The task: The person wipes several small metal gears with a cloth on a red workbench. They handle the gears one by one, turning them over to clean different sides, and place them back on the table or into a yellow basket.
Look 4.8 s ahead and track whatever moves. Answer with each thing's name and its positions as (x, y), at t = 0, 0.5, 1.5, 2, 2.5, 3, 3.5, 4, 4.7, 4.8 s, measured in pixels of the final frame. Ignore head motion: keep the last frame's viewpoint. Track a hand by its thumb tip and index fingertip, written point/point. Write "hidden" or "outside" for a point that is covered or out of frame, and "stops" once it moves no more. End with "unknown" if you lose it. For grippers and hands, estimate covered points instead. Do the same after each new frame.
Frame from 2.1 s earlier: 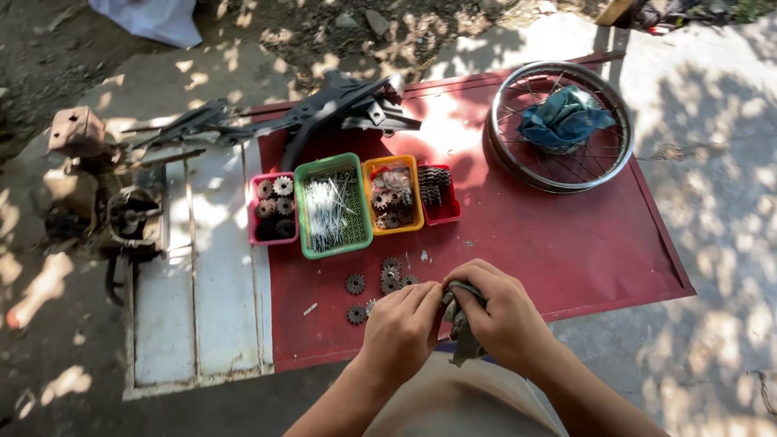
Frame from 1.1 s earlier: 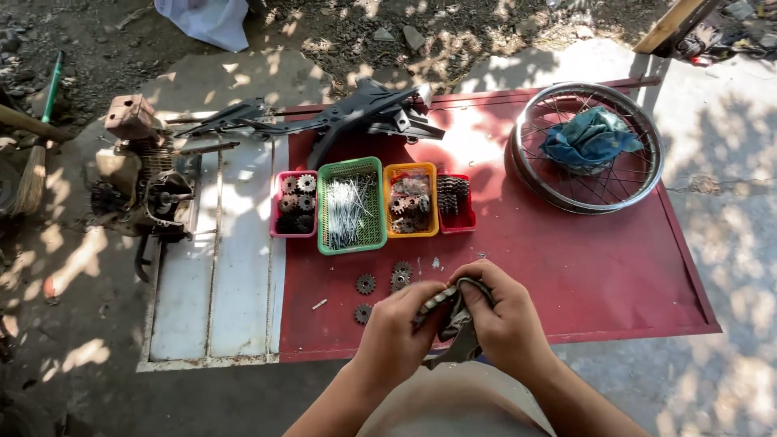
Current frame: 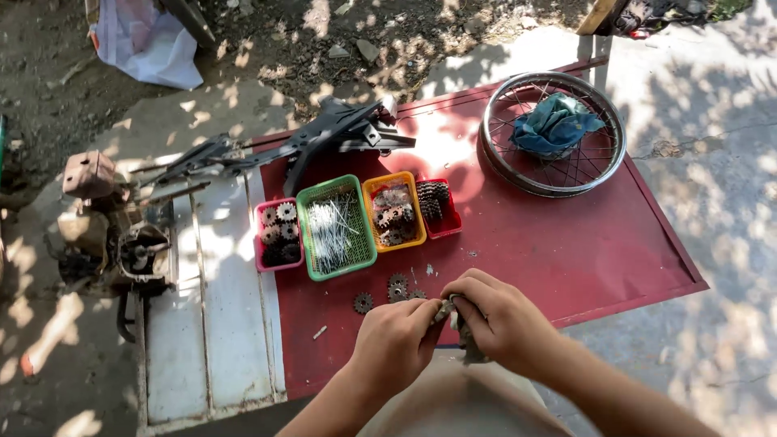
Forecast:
grey-green cloth: (467, 334) (462, 345) (460, 335) (482, 261) (412, 261) (405, 266) (414, 242) (419, 285) (446, 311) (440, 295)
small metal gear: (442, 311) (434, 317) (435, 321) (408, 321) (402, 294) (401, 292) (400, 290) (410, 295) hidden hidden
left hand: (440, 320)/(442, 309) (432, 325)/(432, 315) (433, 325)/(420, 327) (370, 281)/(401, 304) (379, 259)/(409, 247) (376, 256)/(416, 238) (368, 264)/(393, 249) (390, 254)/(426, 247) (423, 276)/(434, 284) (426, 259)/(434, 267)
right hand: (455, 305)/(446, 298) (447, 312)/(436, 305) (442, 305)/(442, 307) (534, 224)/(514, 221) (421, 296)/(398, 278) (404, 316)/(387, 302) (425, 269)/(412, 256) (418, 277)/(408, 263) (433, 310)/(430, 301) (432, 295)/(428, 287)

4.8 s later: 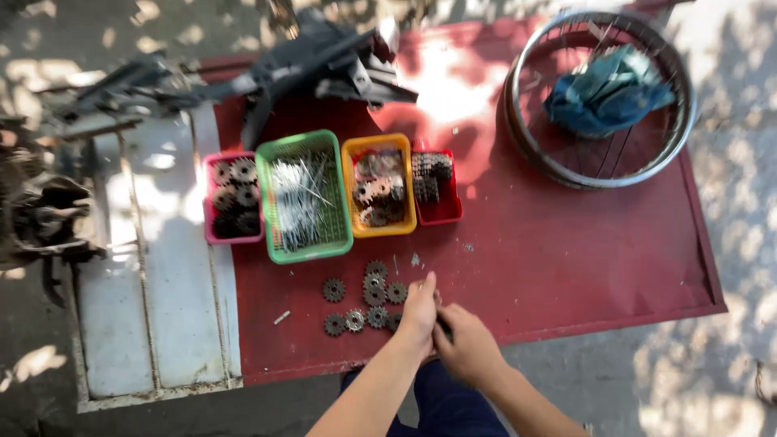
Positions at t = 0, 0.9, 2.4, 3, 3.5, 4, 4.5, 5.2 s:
grey-green cloth: (443, 328) (439, 259) (402, 339) (396, 306) (373, 395) (393, 426) (392, 403) (457, 436)
small rusty metal gear: hidden hidden hidden (375, 307) (378, 341) (386, 343) (394, 343) (387, 373)
left hand: (427, 278)/(435, 285) (423, 210)/(422, 202) (380, 297)/(378, 303) (359, 287)/(382, 281) (349, 332)/(387, 312) (343, 335)/(397, 308) (349, 337)/(415, 315) (345, 343)/(391, 319)
right hand: (434, 329)/(429, 315) (431, 218)/(435, 221) (391, 314)/(398, 311) (407, 310)/(402, 272) (388, 413)/(355, 391) (395, 411)/(373, 392) (404, 404)/(386, 380) (465, 368)/(463, 345)

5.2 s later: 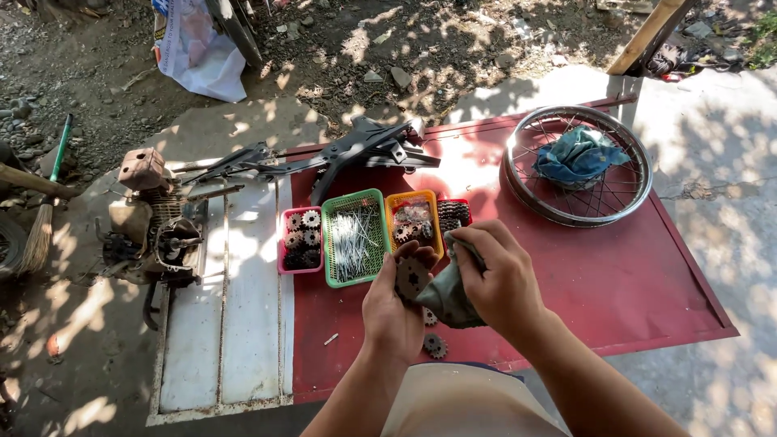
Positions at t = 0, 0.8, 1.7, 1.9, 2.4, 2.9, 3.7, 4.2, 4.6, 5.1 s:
grey-green cloth: (452, 291) (427, 308) (423, 318) (454, 295) (456, 321) (443, 316) (436, 303) (444, 300) (430, 290) (428, 284)
small rusty metal gear: (412, 278) hidden (417, 275) (429, 279) (434, 279) (426, 259) hidden hidden (424, 257) hidden
left hand: (386, 256)/(415, 243) (397, 252)/(435, 242) (378, 248)/(428, 227) (412, 250)/(422, 223) (424, 260)/(440, 249) (406, 258)/(443, 243) (408, 256)/(431, 235) (412, 264)/(428, 228) (407, 264)/(427, 232) (401, 259)/(424, 230)
right hand: (456, 249)/(455, 234) (424, 281)/(417, 269) (421, 310)/(411, 297) (452, 247)/(445, 233) (449, 284)/(439, 263) (431, 290)/(423, 268) (437, 277)/(425, 255) (443, 272)/(432, 247) (431, 281)/(420, 261) (426, 264)/(417, 244)

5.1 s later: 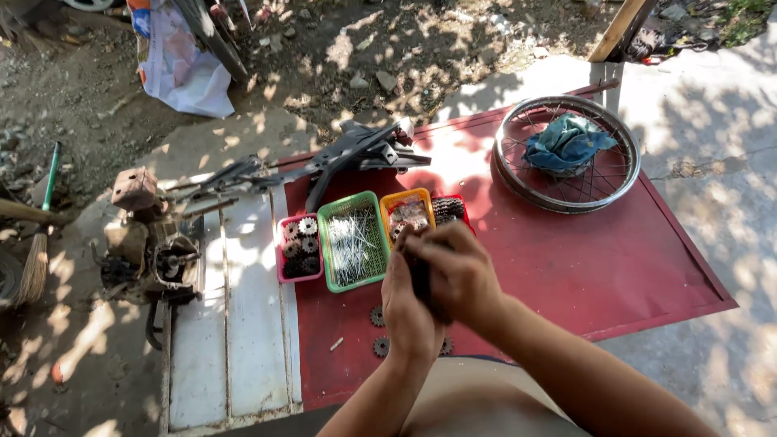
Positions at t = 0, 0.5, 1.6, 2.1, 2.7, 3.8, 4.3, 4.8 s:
grey-green cloth: (421, 279) (419, 274) (493, 279) (418, 297) (402, 286) (436, 297) (437, 305) (515, 315)
small rusty metal gear: hidden hidden (412, 285) (398, 274) (398, 273) (405, 275) (462, 285) (519, 295)
left hand: (394, 257)/(415, 228) (392, 254)/(415, 222) (384, 270)/(412, 243) (377, 266)/(400, 244) (378, 271)/(405, 245) (385, 268)/(402, 256) (410, 282)/(440, 275) (501, 278)/(533, 284)
right hand: (418, 260)/(408, 241) (423, 246)/(410, 230) (489, 234)/(481, 222) (424, 330)/(397, 290) (410, 315)/(387, 290) (440, 282)/(425, 256) (445, 304)/(429, 282) (519, 334)/(510, 306)

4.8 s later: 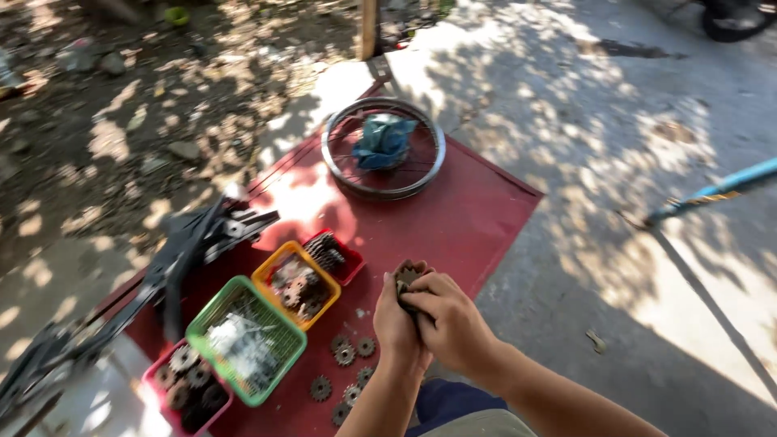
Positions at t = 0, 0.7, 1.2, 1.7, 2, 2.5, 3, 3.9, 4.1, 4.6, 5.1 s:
grey-green cloth: (409, 303) (492, 264) (436, 249) (364, 278) (381, 275) (394, 272) (414, 260) (416, 264) (421, 249) (434, 271) (413, 254)
small rusty metal gear: (407, 282) (485, 243) (424, 226) (349, 265) (365, 267) (381, 269) (396, 271) (407, 257) (410, 253) (399, 265) (394, 279)
left hand: (385, 278)/(411, 266) (467, 243)/(495, 236) (401, 226)/(428, 211) (318, 270)/(343, 244) (341, 272)/(361, 248) (358, 269)/(375, 250) (356, 262)/(389, 238) (410, 251)/(375, 238) (402, 256)/(385, 235) (391, 273)/(384, 246) (376, 287)/(381, 261)
right hand: (422, 316)/(401, 300) (505, 258)/(492, 244) (443, 261)/(418, 242) (376, 284)/(351, 275) (388, 288)/(363, 278) (421, 283)/(376, 258) (413, 251)/(390, 240) (411, 256)/(394, 257) (403, 232)/(393, 232) (422, 269)/(407, 273) (392, 233)/(383, 241)

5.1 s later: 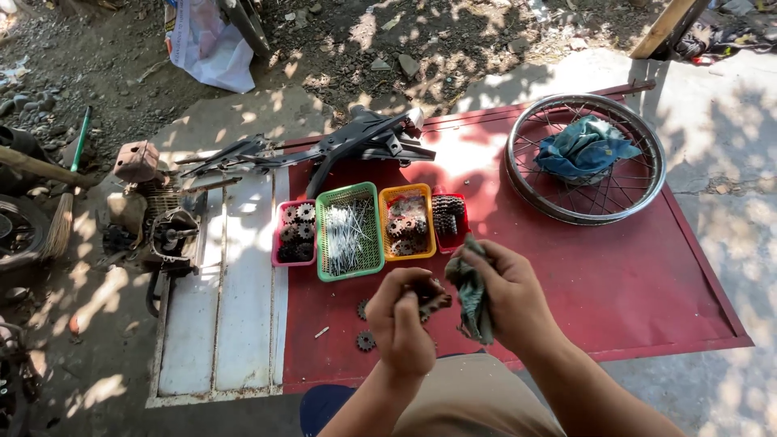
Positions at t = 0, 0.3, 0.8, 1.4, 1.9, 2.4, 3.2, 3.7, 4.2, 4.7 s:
grey-green cloth: (471, 291) (460, 323) (469, 300) (485, 320) (449, 321) (456, 319) (442, 318) (451, 310) (437, 306) (439, 302)
small rusty metal gear: (430, 300) (423, 299) (421, 299) (411, 301) (425, 311) (401, 298) (410, 292) (411, 281) (407, 288) (395, 285)
left hand: (409, 292)/(432, 275) (403, 292)/(426, 273) (402, 293)/(417, 271) (394, 290)/(405, 276) (403, 307)/(422, 301) (391, 281)/(392, 276) (384, 265)/(396, 267) (370, 255)/(402, 279) (395, 269)/(418, 271) (375, 268)/(379, 276)
right hand: (469, 257)/(455, 256) (449, 303)/(432, 286) (461, 268)/(448, 268) (484, 315)/(462, 260) (451, 314)/(437, 300) (452, 297)/(440, 286) (445, 291)/(436, 283) (452, 287)/(442, 270) (436, 302)/(430, 280) (429, 277)/(414, 274)

